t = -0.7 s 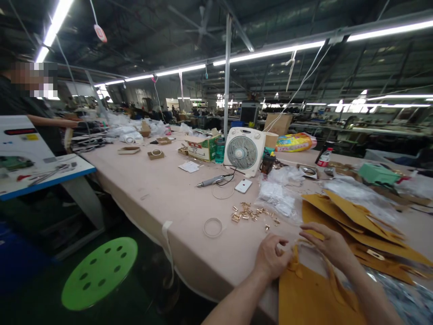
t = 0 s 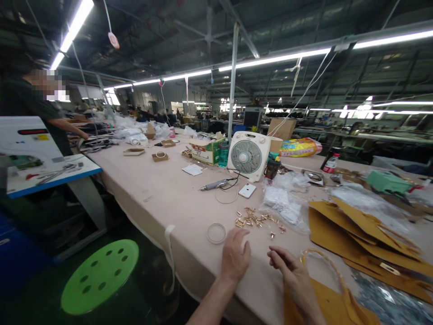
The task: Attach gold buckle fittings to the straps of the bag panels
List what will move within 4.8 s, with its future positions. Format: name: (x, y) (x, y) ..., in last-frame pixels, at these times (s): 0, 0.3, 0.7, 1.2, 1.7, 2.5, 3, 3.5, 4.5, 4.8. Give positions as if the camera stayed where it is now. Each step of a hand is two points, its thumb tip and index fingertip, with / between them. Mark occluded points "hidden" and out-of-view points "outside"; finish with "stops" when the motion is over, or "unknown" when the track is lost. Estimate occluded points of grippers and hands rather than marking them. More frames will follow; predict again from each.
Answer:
gold buckle fitting: hidden hidden hidden hidden hidden hidden hidden (279, 231) (296, 260) (296, 259)
left hand: (245, 245)/(250, 233) (225, 241)/(227, 229) (226, 239)/(229, 231) (232, 240)/(235, 238) (236, 239)/(237, 242) (232, 237)/(238, 230) (248, 232)/(252, 222) (282, 237)/(284, 236) (293, 253)/(295, 250) (293, 253)/(295, 250)
right hand: (272, 254)/(268, 249) (239, 241)/(233, 228) (232, 236)/(228, 234) (239, 241)/(236, 241) (241, 242)/(238, 241) (251, 245)/(247, 246) (338, 269)/(334, 270) (325, 265)/(323, 264) (302, 266)/(297, 261) (301, 265)/(297, 260)

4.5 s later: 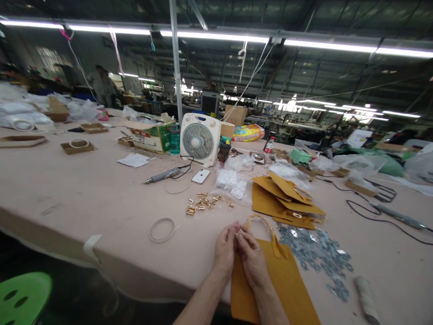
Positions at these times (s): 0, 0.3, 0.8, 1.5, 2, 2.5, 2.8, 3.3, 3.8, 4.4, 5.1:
gold buckle fitting: (237, 233) (236, 232) (235, 231) (235, 230) (235, 234) (239, 231) (243, 234) (248, 240) (249, 240) (240, 236) (239, 238)
left hand: (234, 227)/(237, 224) (234, 228)/(237, 224) (235, 228)/(237, 224) (233, 225)/(235, 224) (238, 229)/(240, 229) (240, 235)/(241, 227) (240, 235)/(242, 227) (252, 248)/(246, 228) (251, 247)/(250, 231) (244, 239)/(240, 236) (242, 240)/(241, 234)
right hand: (240, 237)/(237, 234) (239, 236)/(237, 233) (238, 236)/(237, 233) (239, 233)/(240, 228) (238, 237)/(235, 229) (243, 235)/(240, 227) (247, 234)/(242, 228) (253, 236)/(248, 237) (251, 238)/(247, 237) (248, 238)/(246, 233) (244, 240)/(243, 237)

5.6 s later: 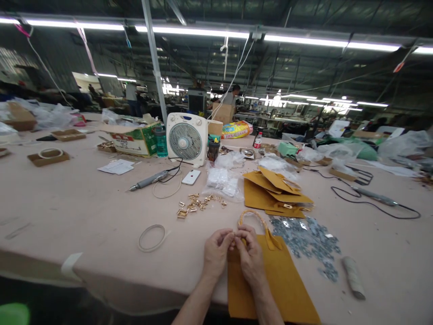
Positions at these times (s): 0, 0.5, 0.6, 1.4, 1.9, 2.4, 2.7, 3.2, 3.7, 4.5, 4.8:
mustard yellow bag panel with handle: (271, 277) (271, 277) (271, 277) (271, 277) (271, 277) (271, 277) (278, 279) (257, 273) (260, 269) stops
gold buckle fitting: (235, 234) (234, 232) (232, 233) (236, 236) (239, 236) (244, 241) (248, 245) (274, 239) (276, 238) (269, 237) (269, 238)
left hand: (234, 234)/(233, 232) (233, 233)/(232, 231) (232, 234)/(231, 228) (235, 240)/(239, 233) (236, 240)/(237, 231) (236, 241)/(239, 229) (240, 249)/(248, 230) (238, 239)/(231, 223) (250, 231)/(258, 234) stops
right hand: (237, 237)/(234, 237) (237, 238)/(233, 236) (238, 236)/(234, 233) (243, 236)/(238, 234) (249, 234)/(243, 232) (246, 234)/(235, 231) (249, 247)/(248, 242) (271, 242)/(270, 235) (276, 241)/(272, 234) stops

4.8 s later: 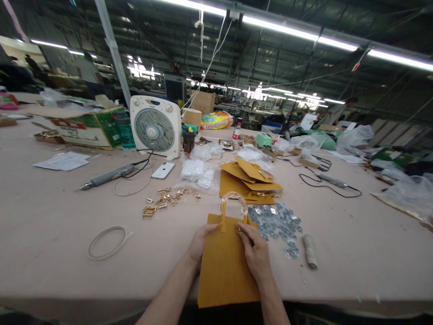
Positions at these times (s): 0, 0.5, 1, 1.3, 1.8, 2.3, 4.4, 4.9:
mustard yellow bag panel with handle: (228, 259) (229, 261) (228, 262) (229, 261) (230, 260) (232, 260) (236, 257) (235, 238)
right hand: (243, 233)/(239, 225) (243, 235)/(235, 227) (243, 236)/(233, 226) (240, 235)/(232, 225) (240, 235)/(233, 228) (244, 244)/(230, 227) (241, 240)/(230, 225) (240, 246)/(230, 230)

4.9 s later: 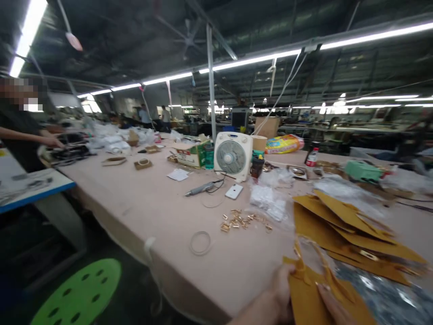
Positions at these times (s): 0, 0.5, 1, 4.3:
mustard yellow bag panel with handle: (325, 302) (327, 314) outside (299, 297)
gold buckle fitting: (325, 287) (323, 286) (325, 286) (282, 261)
left hand: (294, 268)/(320, 285) (296, 269)/(316, 279) (299, 269)/(316, 278) (267, 250)/(269, 244)
right hand: (333, 319)/(316, 286) (331, 324)/(323, 289) (332, 323)/(323, 288) (281, 264)/(282, 260)

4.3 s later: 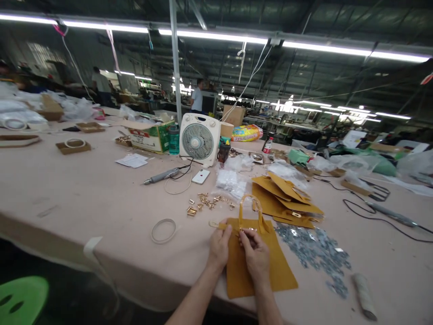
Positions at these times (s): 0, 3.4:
mustard yellow bag panel with handle: (254, 256) (263, 273)
left hand: (231, 225)/(232, 220) (234, 225)/(235, 231)
right hand: (242, 235)/(242, 231) (259, 217)/(255, 216)

